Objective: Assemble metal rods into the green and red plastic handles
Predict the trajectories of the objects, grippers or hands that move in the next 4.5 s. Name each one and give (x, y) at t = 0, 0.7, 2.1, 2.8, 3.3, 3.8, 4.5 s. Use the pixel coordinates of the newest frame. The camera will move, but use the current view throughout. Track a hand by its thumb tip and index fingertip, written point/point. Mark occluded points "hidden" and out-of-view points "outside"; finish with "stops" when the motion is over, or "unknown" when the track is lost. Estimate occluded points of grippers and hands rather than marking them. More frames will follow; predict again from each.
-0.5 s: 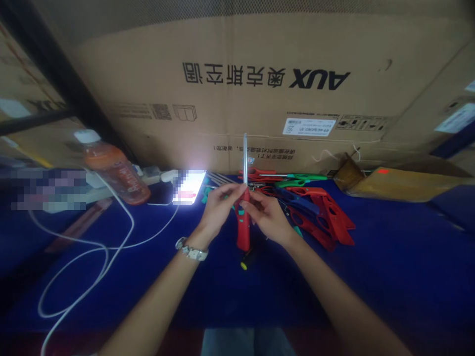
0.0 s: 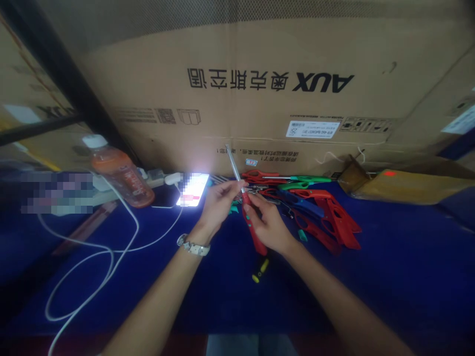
red plastic handle with metal rod: (249, 211) (246, 208) (228, 212) (192, 244) (203, 238) (236, 213) (247, 201)
left hand: (247, 183)/(247, 184) (244, 185)/(243, 189) (234, 187)/(230, 196) (205, 212)/(205, 221) (211, 209)/(212, 215) (233, 188)/(236, 194) (241, 186)/(242, 189)
right hand: (246, 205)/(238, 206) (246, 203)/(244, 183) (257, 206)/(257, 206) (221, 224)/(221, 223) (227, 219)/(225, 223) (248, 209)/(251, 211) (258, 202)/(258, 200)

